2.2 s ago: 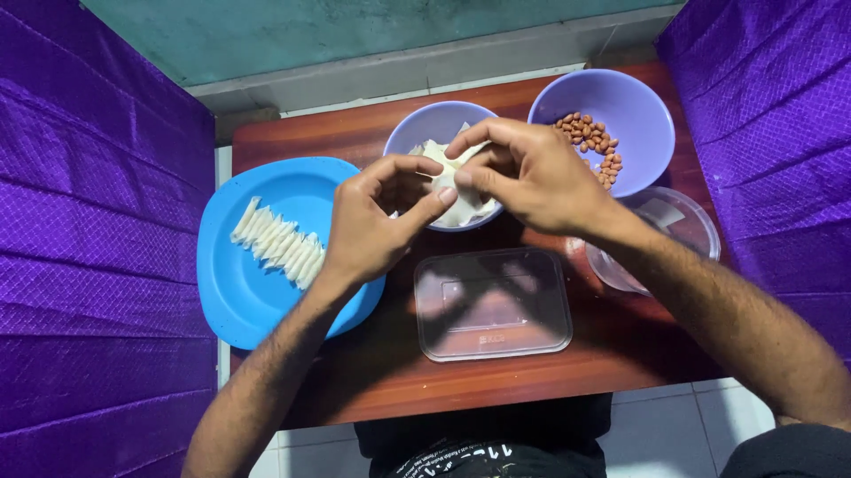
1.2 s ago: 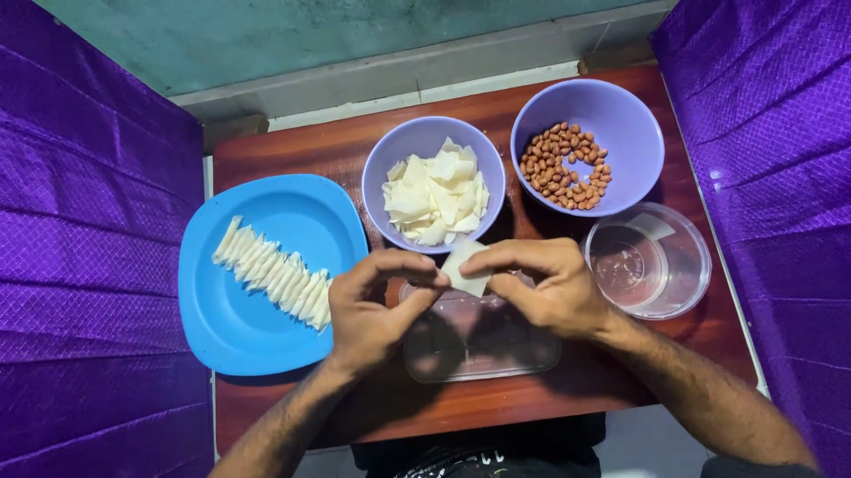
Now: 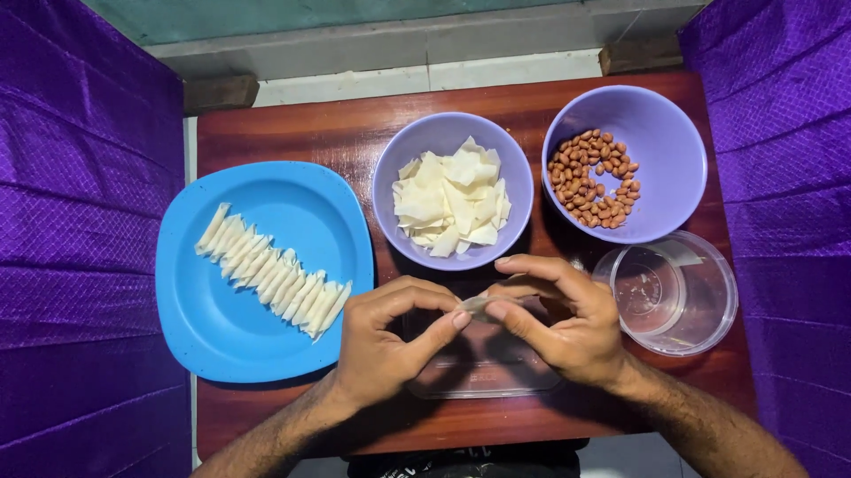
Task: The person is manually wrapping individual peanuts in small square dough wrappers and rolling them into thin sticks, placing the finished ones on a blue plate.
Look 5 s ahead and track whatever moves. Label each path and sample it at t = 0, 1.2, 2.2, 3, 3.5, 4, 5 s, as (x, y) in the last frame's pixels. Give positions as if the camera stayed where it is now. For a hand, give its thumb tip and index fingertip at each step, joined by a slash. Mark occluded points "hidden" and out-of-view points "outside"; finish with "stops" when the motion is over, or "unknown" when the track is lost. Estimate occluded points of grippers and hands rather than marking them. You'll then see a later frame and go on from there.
small square dough wrapper: (473, 305) (480, 324) (484, 310) (489, 315) (475, 318) (475, 315) (477, 304)
left hand: (458, 325)/(456, 313) (463, 317)/(460, 308) (468, 328)/(464, 314) (469, 336)/(467, 327) (472, 336)/(469, 326) (464, 327)/(464, 320) (465, 328)/(465, 317)
right hand: (500, 317)/(504, 265) (487, 321)/(486, 270) (494, 328)/(494, 272) (495, 336)/(494, 274) (497, 339)/(491, 272) (503, 335)/(509, 259) (492, 331)/(484, 313)

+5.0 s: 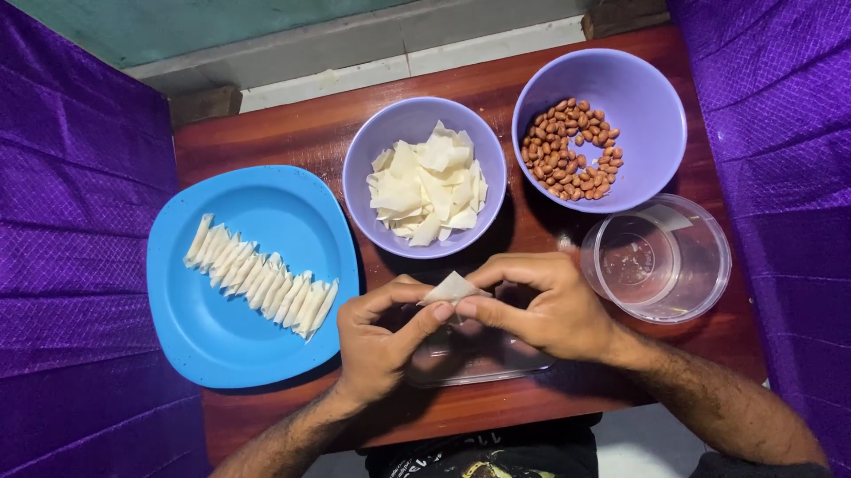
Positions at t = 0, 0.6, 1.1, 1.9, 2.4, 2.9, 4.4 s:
small square dough wrapper: (453, 289) (459, 308) (463, 295) (443, 282) (456, 296) (464, 323) (460, 300)
left hand: (444, 315)/(443, 303) (447, 315)/(445, 312) (450, 319)/(449, 307) (427, 311)/(432, 282) (450, 323)/(426, 269) (448, 312)/(448, 309) (439, 311)/(436, 300)
right hand: (469, 315)/(460, 298) (467, 328)/(466, 318) (481, 292)/(470, 276) (466, 323)/(457, 300) (477, 303)/(486, 273) (468, 306)/(465, 263) (476, 296)/(472, 284)

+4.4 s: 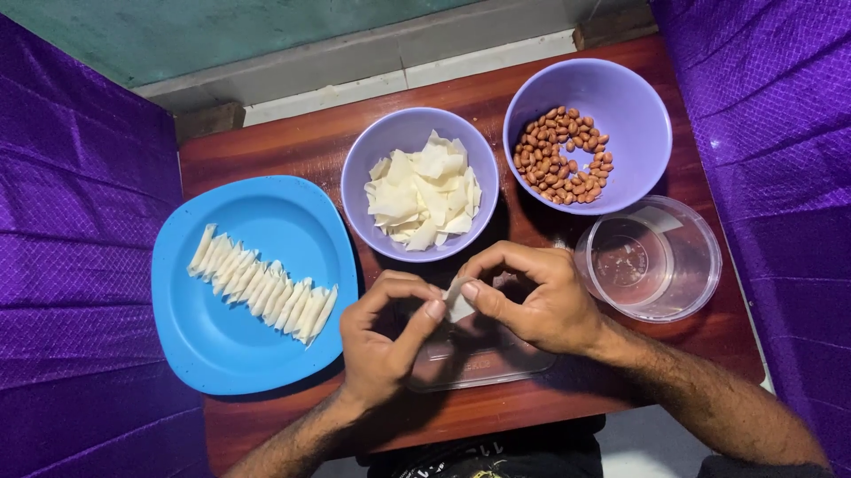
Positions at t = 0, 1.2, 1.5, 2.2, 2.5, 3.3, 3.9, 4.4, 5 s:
small square dough wrapper: (457, 301) (453, 282) (451, 289) (465, 319) (460, 311) (493, 315) stops
left hand: (437, 313)/(434, 302) (446, 313)/(421, 271) (441, 319)/(424, 275) (454, 304)/(434, 256) (454, 305)/(451, 278) (487, 334)/(495, 308) (487, 346)/(496, 324) (492, 282)/(517, 258) (530, 141)/(532, 127)
right hand: (472, 297)/(468, 286) (472, 304)/(462, 255) (479, 300)/(466, 244) (478, 315)/(447, 261) (478, 308)/(464, 288) (610, 226)/(598, 197) (570, 180)/(537, 138) (598, 120)/(566, 89) (605, 111)/(585, 97)

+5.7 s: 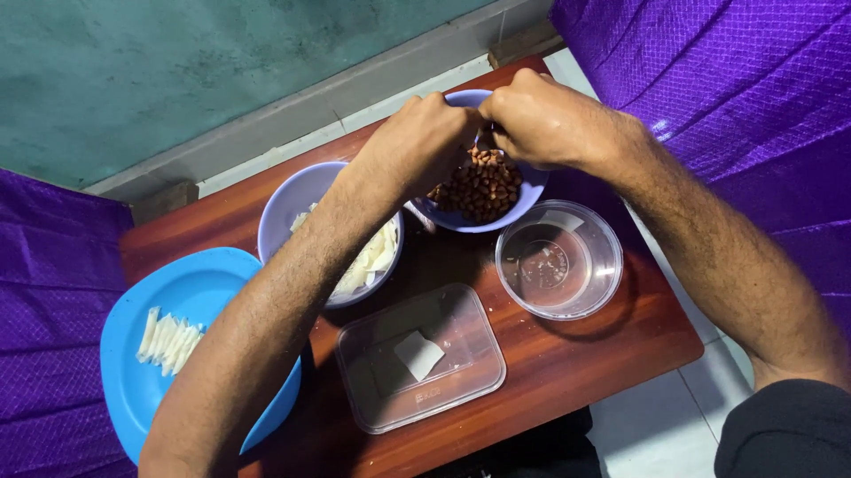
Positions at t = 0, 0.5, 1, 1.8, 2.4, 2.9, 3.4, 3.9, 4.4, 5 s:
small square dough wrapper: (419, 355) (419, 355) (419, 355) (419, 355) (419, 355) (419, 355) (392, 345) stops
peanut: hidden hidden hidden hidden (421, 230) (414, 355) (409, 356) (407, 357) hidden hidden
left hand: (464, 138)/(463, 133) (458, 171)/(452, 147) (464, 165)/(463, 148) (427, 89)/(456, 133) (411, 246)/(394, 255) (406, 364)/(412, 356) (400, 361)/(405, 352) stops
right hand: (509, 139)/(504, 132) (502, 141)/(472, 122) (495, 150)/(472, 140) (440, 153)/(440, 138) (445, 237)/(425, 216) (431, 355)/(418, 355) (419, 351)/(413, 351) (418, 352)/(414, 351) (420, 358)/(420, 356) (417, 352)/(413, 349)

